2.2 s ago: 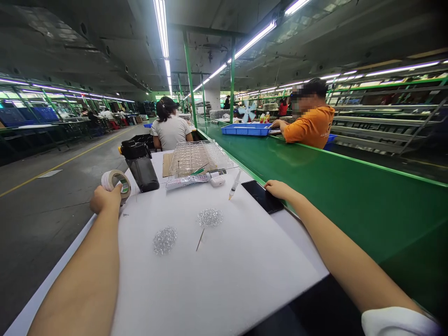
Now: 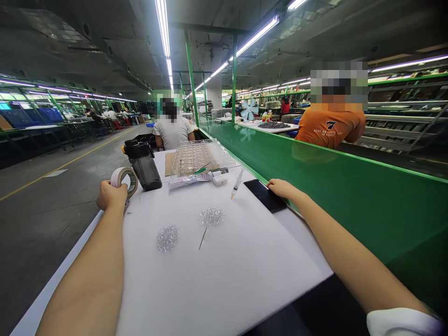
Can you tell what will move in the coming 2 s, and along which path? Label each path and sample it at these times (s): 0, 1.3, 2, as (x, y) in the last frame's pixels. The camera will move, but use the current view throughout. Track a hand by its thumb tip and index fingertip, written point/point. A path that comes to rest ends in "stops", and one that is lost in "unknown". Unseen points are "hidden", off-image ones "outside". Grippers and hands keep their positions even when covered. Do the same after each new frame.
left hand: (125, 185)/(115, 185) (125, 185)/(121, 185) (133, 192)/(122, 190)

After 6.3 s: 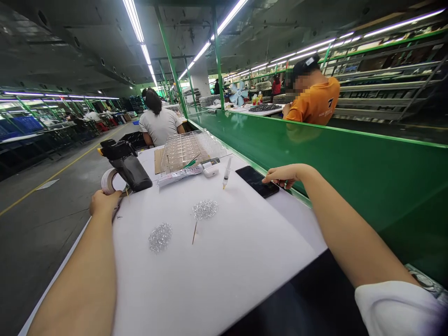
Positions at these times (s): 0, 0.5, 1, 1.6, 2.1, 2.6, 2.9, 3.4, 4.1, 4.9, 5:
right hand: (257, 189)/(268, 181) (257, 168)/(261, 179) (257, 169)/(260, 178) (259, 176)/(262, 179) (260, 174)/(264, 179) unknown

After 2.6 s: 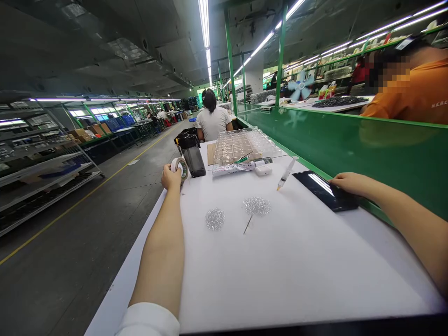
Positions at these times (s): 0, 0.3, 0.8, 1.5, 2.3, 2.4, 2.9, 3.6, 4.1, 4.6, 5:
left hand: (178, 169)/(174, 166) (184, 177)/(177, 170) (176, 172)/(168, 167) (176, 172)/(169, 165) (176, 174)/(170, 168) (178, 177)/(174, 173) (178, 178)/(176, 174) (175, 174)/(171, 170) (175, 176)/(170, 170) (177, 177)/(174, 174) (177, 176)/(174, 175)

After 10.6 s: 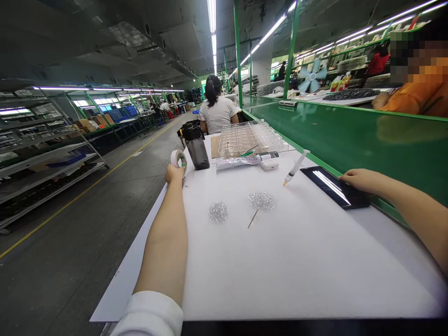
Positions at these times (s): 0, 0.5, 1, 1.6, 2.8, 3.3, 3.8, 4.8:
roll of white tape: (178, 163) (179, 163) (178, 162) (177, 163) (183, 161) (171, 164) (172, 172) (177, 164)
left hand: (182, 169)/(176, 164) (181, 169)/(175, 164) (181, 168)/(178, 165) (178, 164)/(176, 163) (191, 168)/(187, 165) (182, 163)/(177, 162) (162, 161)/(163, 165) (177, 167)/(171, 162)

